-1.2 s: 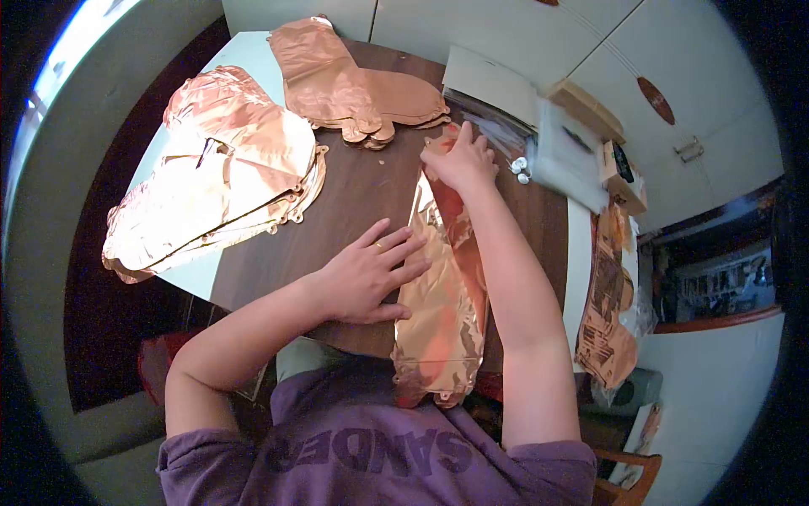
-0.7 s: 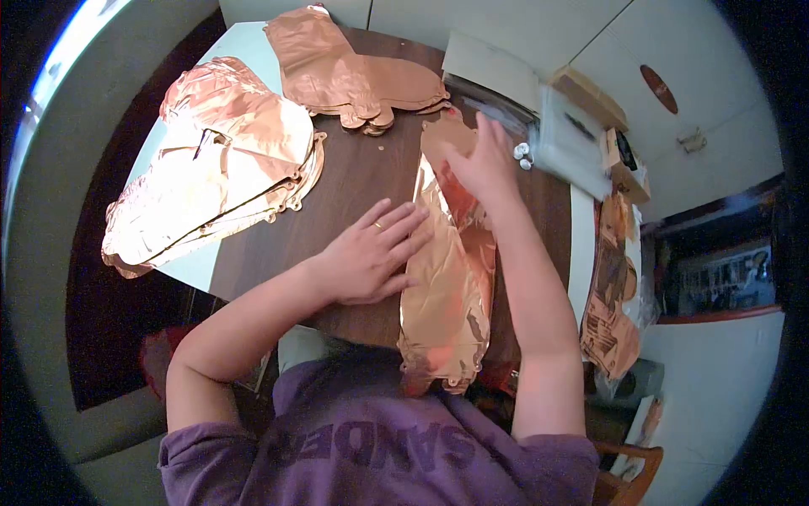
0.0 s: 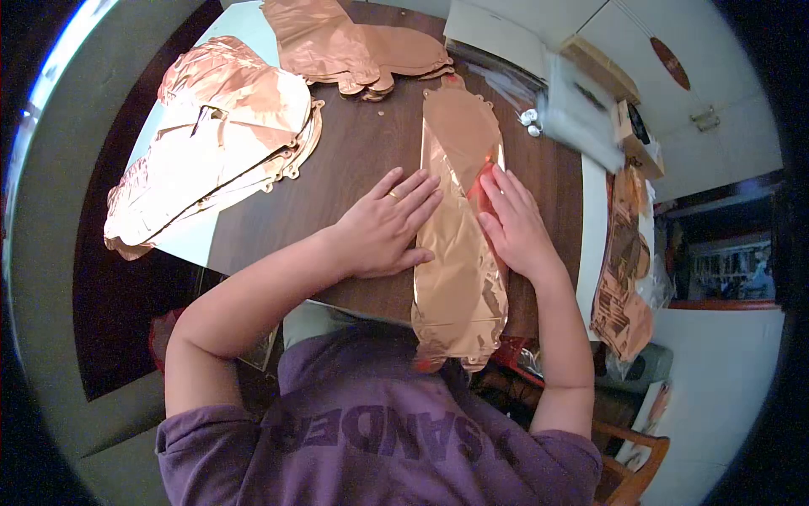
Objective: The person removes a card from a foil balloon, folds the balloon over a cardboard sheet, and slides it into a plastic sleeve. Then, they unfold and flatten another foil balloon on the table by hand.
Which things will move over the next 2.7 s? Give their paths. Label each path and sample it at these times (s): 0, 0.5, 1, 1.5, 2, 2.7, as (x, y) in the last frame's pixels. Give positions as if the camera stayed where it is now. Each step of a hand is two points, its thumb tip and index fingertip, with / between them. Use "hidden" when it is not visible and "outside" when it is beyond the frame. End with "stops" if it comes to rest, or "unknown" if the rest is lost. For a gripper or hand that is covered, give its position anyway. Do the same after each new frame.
long folded rose-gold foil balloon: (460, 224) (465, 222) (467, 215) (470, 214) (466, 213) (470, 201)
left hand: (430, 256)/(435, 190) (433, 264)/(439, 191) (430, 258)/(444, 179) (436, 131)/(439, 76) (458, 242)/(451, 170) (461, 261)/(459, 184)
right hand: (484, 216)/(487, 176) (416, 312)/(414, 285) (409, 323)/(419, 288) (411, 325)/(420, 290) (484, 256)/(494, 220) (527, 88)/(532, 77)

